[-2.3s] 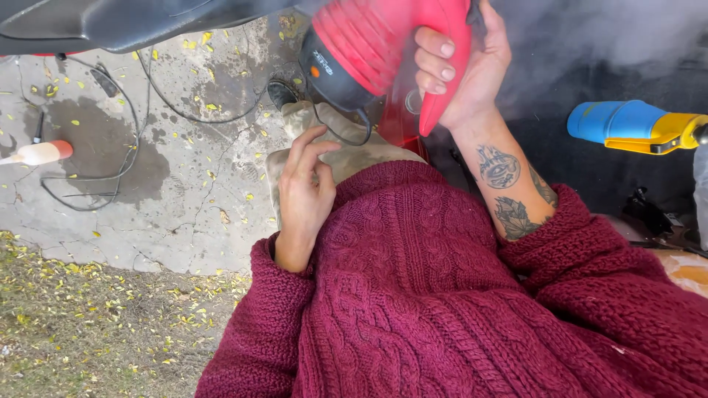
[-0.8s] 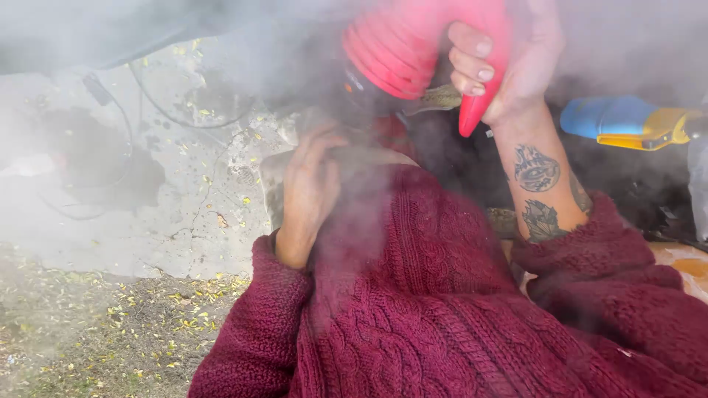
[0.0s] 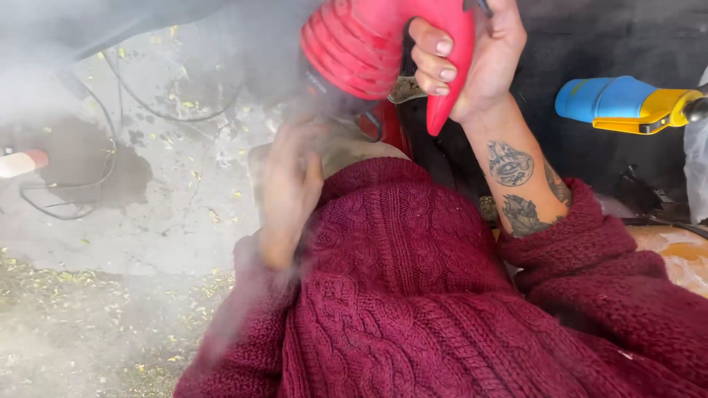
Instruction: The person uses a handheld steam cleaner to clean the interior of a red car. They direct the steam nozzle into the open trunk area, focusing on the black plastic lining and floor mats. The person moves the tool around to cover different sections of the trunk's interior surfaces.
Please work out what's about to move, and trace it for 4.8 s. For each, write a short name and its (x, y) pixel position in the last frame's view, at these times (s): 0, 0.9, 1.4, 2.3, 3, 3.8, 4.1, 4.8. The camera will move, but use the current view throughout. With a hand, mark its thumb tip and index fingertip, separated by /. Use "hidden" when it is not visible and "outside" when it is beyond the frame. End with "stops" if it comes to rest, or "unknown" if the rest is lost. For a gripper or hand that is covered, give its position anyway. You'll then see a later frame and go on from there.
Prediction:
red handheld steam cleaner: (371, 39) (411, 30) (406, 27) (390, 40) (370, 45) (257, 90) (193, 76) (153, 69)
left hand: (311, 145)/(319, 128) (393, 58)/(313, 10) (392, 35)/(327, 4) (370, 94)/(324, 54) (356, 97)/(290, 51) (272, 156)/(179, 131) (223, 143)/(128, 126) (175, 123)/(83, 123)
right hand: outside/(448, 35) outside/(532, 1) unknown

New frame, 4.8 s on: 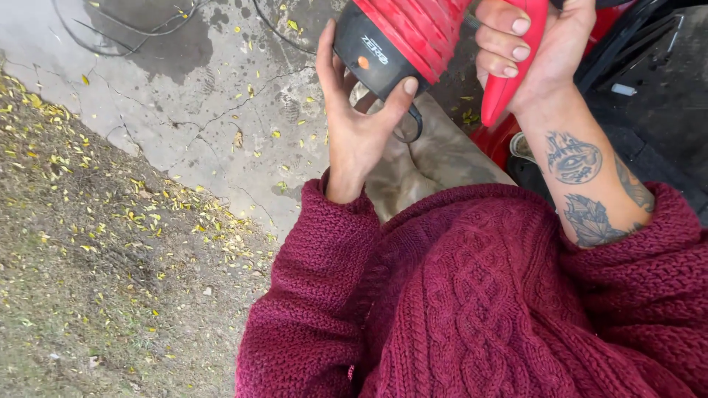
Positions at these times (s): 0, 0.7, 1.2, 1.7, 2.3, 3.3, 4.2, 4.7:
red handheld steam cleaner: (423, 24) (411, 18) (504, 80) (571, 56) (556, 38) (586, 30) (592, 29) (580, 30)
left hand: (411, 86)/(329, 23) (393, 76)/(325, 27) (455, 140)/(402, 83) (530, 113)/(474, 49) (537, 92)/(461, 38) (566, 85)/(487, 38) (569, 95)/(493, 49) (560, 96)/(486, 52)
right hand: outside/(532, 17) outside/(517, 16) (634, 80)/(564, 90) outside/(664, 62) outside/(699, 32) outside outside outside

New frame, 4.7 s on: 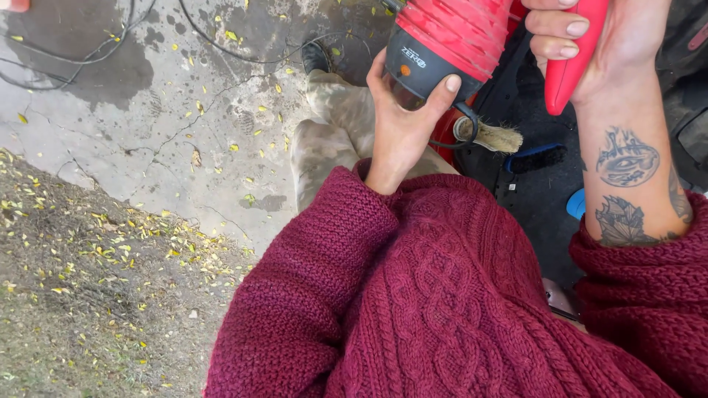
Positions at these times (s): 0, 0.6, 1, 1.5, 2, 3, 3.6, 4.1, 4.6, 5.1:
red handheld steam cleaner: (462, 24) (430, 27) (426, 27) (443, 28) (464, 28) (468, 31) (452, 24) (443, 20) (412, 20) (455, 30)
left hand: (452, 86)/(387, 50) (426, 91)/(362, 63) (419, 92)/(364, 69) (424, 99)/(370, 74) (438, 104)/(383, 71) (440, 105)/(384, 70) (423, 92)/(377, 67) (421, 79)/(380, 69) (409, 82)/(360, 74) (432, 96)/(386, 79)
right hand: outside/(584, 3) outside outside outside outside/(544, 2) outside/(551, 7) outside outside outside outside

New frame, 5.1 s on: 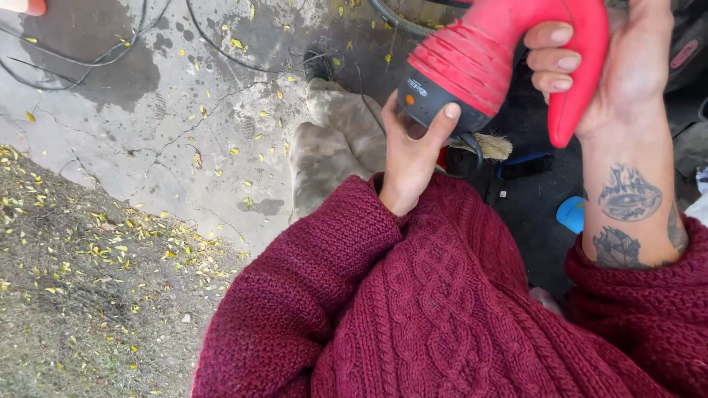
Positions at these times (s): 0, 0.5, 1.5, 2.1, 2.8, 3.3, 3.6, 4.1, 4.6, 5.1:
red handheld steam cleaner: (478, 50) (466, 75) (342, 115) (371, 84) (327, 62) (336, 60) (332, 60) (337, 52) (334, 45) (337, 53)
left hand: (449, 110)/(405, 88) (425, 135)/(380, 108) (378, 146)/(341, 111) (375, 145)/(383, 121) (336, 102)/(305, 98) (297, 78)/(274, 85) (288, 85)/(269, 92) (281, 75)/(271, 78) (291, 71)/(273, 83) (285, 70)/(270, 77)
right hand: outside/(570, 21) (582, 30)/(523, 52) (398, 150)/(381, 105) (407, 55)/(379, 70) (367, 28)/(344, 43) (378, 33)/(392, 27) (376, 28)/(400, 13) (384, 44)/(416, 32) (383, 25)/(406, 27) (391, 42)/(427, 33)

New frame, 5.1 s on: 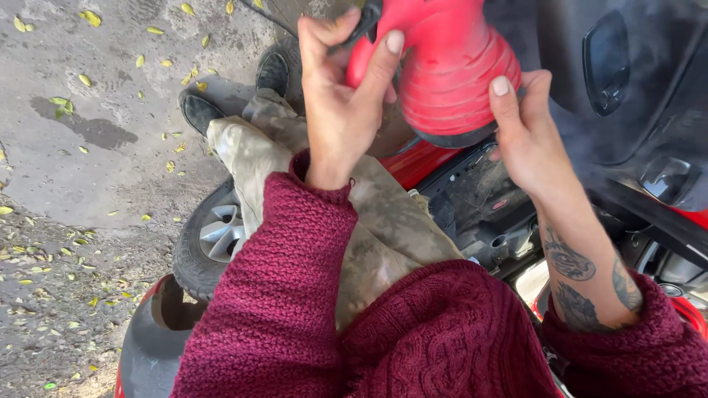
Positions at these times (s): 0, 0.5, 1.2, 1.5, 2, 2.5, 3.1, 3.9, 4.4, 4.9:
red handheld steam cleaner: (442, 55) (452, 52) (440, 51) (453, 18) outside outside (409, 22) (370, 6) (428, 98) (537, 162)
left hand: (394, 40)/(353, 32) (377, 31)/(345, 25) (412, 72)/(373, 55) (417, 31)/(370, 3) outside outside outside (375, 49)/(364, 5) (417, 132)/(440, 109) (517, 103)/(509, 101)
right hand: (501, 79)/(508, 86) (496, 108)/(524, 92) (503, 82)/(468, 83) (511, 54)/(475, 54) (498, 74)/(477, 64) (528, 66)/(484, 74) (428, 72)/(415, 83) (391, 88)/(380, 82) (437, 137)/(416, 113) (556, 220)/(530, 190)

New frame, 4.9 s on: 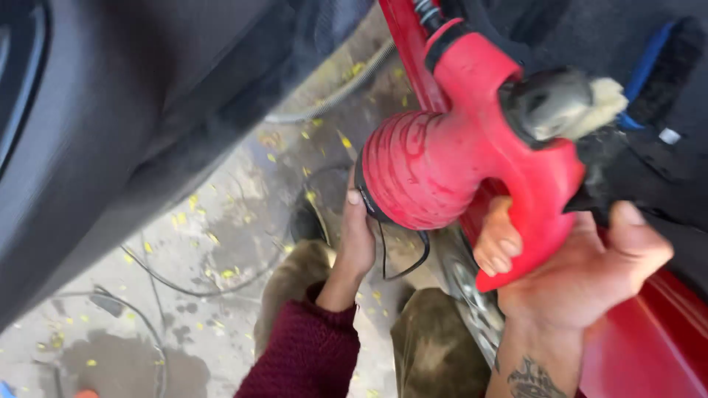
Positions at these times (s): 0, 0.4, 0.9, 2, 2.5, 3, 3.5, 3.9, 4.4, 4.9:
red handheld steam cleaner: (470, 144) outside hidden outside outside outside outside outside outside outside
left hand: (354, 183)/(361, 144) (476, 5)/outside unknown
right hand: (642, 203)/(524, 208) outside unknown

